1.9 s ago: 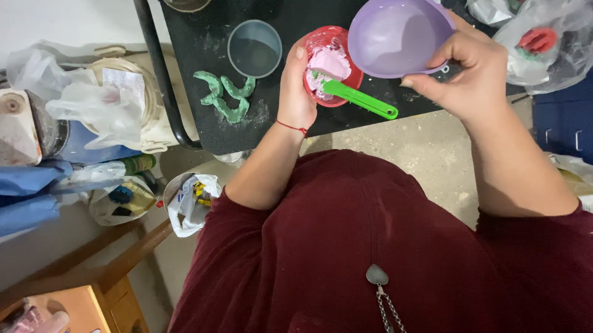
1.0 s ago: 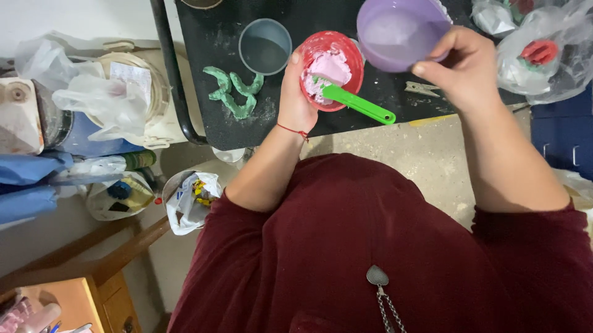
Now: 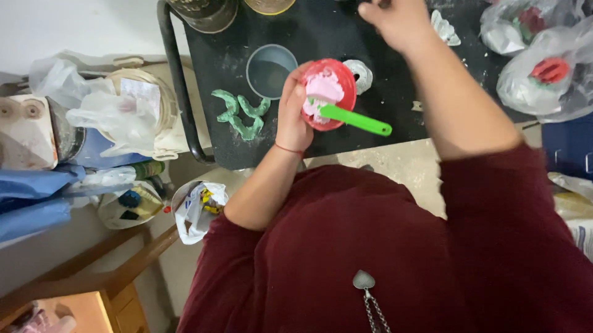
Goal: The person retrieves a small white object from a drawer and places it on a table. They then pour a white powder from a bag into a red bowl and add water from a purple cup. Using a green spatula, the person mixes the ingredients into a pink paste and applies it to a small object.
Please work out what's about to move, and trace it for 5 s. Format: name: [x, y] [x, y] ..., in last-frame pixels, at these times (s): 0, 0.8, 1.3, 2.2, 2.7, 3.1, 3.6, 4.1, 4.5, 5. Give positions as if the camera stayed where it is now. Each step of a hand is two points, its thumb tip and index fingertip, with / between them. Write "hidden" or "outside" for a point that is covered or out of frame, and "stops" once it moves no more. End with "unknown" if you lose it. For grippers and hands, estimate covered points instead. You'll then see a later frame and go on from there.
red mixing bowl: [327, 93] [427, 113] [434, 98] [448, 110] [454, 127] [459, 139] [456, 127] [443, 104] [453, 118] [464, 120]
green spatula: [351, 117] [470, 123] [491, 124] [470, 156] [536, 142] [565, 188] [452, 173] [460, 149] [489, 141] [521, 138]
left hand: [302, 88]/[311, 67] [420, 107]/[428, 80] [407, 97]/[420, 67] [443, 114]/[447, 72] [463, 119]/[469, 88] [459, 114]/[460, 102] [425, 142]/[433, 95] [433, 98]/[431, 66] [450, 106]/[461, 75] [461, 126]/[471, 81]
right hand: [359, 13]/[376, 19] [445, 121]/[455, 119] [456, 121]/[451, 106] [437, 147]/[436, 119] [508, 107]/[504, 95] [534, 118]/[531, 121] [423, 156]/[416, 166] [431, 159]/[436, 128] [465, 144]/[464, 116] [486, 123]/[487, 98]

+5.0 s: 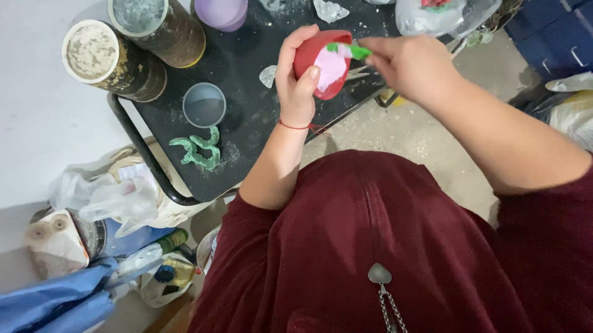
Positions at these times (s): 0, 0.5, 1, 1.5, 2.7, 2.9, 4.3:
red mixing bowl: [323, 63] [348, 68] [314, 67] [338, 57] [351, 62] [356, 60] [344, 43]
green spatula: [354, 52] [354, 42] [329, 94] [364, 57] [367, 30] [368, 39] [339, 63]
left hand: [317, 68]/[313, 32] [328, 83]/[330, 37] [296, 76]/[286, 47] [301, 52]/[316, 35] [352, 53]/[348, 27] [337, 70]/[342, 25] [326, 39]/[329, 13]
right hand: [370, 59]/[361, 41] [376, 21]/[365, 19] [334, 101]/[337, 95] [377, 50]/[359, 43] [401, 29]/[376, 12] [382, 35]/[381, 25] [372, 75]/[360, 54]

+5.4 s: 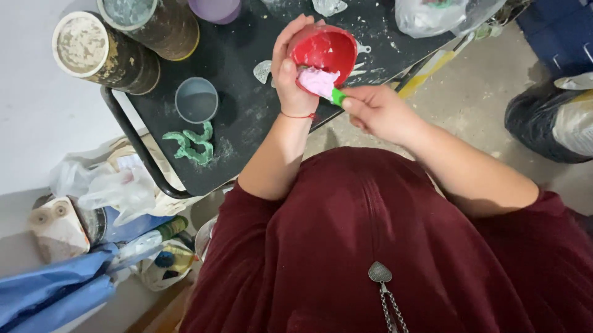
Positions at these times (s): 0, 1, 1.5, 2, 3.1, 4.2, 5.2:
red mixing bowl: [322, 57] [312, 39] [292, 49] stops
green spatula: [335, 95] [459, 52] [450, 43] [413, 35] [398, 31] [400, 42] [364, 66]
perforated metal impression tray with handle: [361, 48] [361, 48] [355, 44] [378, 37] [329, 52] [332, 70] [312, 52]
left hand: [289, 58]/[302, 22] [307, 33]/[306, 28] [350, 45]/[349, 42] [375, 40]/[371, 16] [335, 65]/[346, 55] [337, 77]/[337, 84] [318, 60]/[327, 50]
right hand: [345, 100]/[332, 101] [460, 60]/[441, 61] [448, 57]/[431, 62] [382, 53]/[396, 57] [412, 38]/[401, 16] [429, 34]/[414, 27] [376, 89]/[376, 62]

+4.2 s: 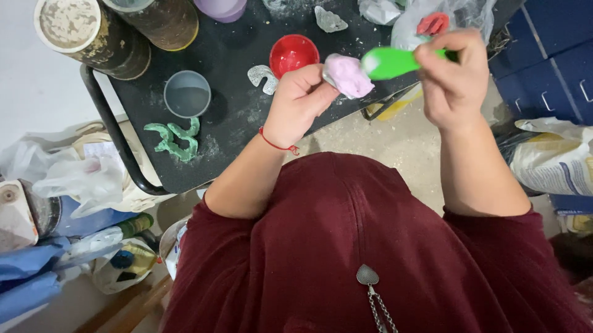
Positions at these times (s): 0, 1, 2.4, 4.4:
green spatula: [408, 61] [370, 78] [382, 86] [292, 61]
perforated metal impression tray with handle: [345, 77] [325, 54] [346, 111] [438, 66]
left hand: [341, 87]/[340, 94] [325, 68]/[335, 59] [335, 119]/[317, 123] unknown
right hand: [430, 59]/[419, 50] [375, 103]/[379, 78] [394, 97]/[392, 78] [431, 88]/[427, 100]

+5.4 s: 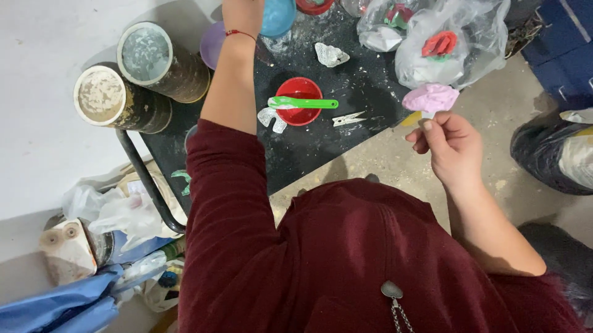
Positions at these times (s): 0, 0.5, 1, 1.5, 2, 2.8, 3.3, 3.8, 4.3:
perforated metal impression tray with handle: [430, 101] [437, 92] [419, 82] [362, 73] [347, 97] [362, 90] [359, 101] [348, 106] [358, 106]
small green dental cast: hidden hidden hidden [347, 91] [340, 107] [348, 101] [346, 103] [339, 103] hidden
right hand: [426, 122]/[424, 129] [455, 109]/[453, 115] [447, 93]/[443, 96] [392, 80]/[412, 108] [373, 97]/[372, 119] [384, 98]/[388, 114] [379, 113]/[380, 114] [364, 125]/[367, 129] [357, 137]/[362, 147]

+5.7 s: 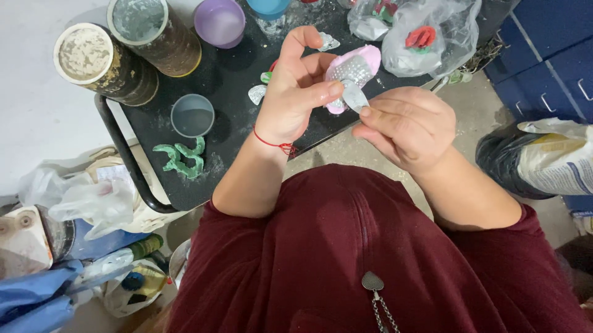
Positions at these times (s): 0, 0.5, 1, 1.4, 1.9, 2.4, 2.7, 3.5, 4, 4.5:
perforated metal impression tray with handle: [351, 77] [345, 73] [335, 87] [341, 89] [343, 73] [343, 84] [345, 86] [340, 87] [347, 66] [363, 83]
left hand: [340, 89]/[321, 48] [333, 83]/[313, 46] [321, 92]/[318, 38] [326, 91]/[324, 43] [324, 78]/[318, 46] [327, 89]/[322, 44] [331, 95]/[331, 38] [334, 105]/[335, 53] [340, 74]/[327, 20] [355, 85]/[343, 40]
right hand: [354, 131]/[365, 113] [358, 137]/[362, 108] [410, 126]/[448, 42] [395, 152]/[479, 61] [350, 147]/[402, 105] [387, 151]/[462, 98] [376, 164]/[427, 104] [409, 140]/[494, 75] [360, 121]/[440, 91] [366, 107]/[366, 102]

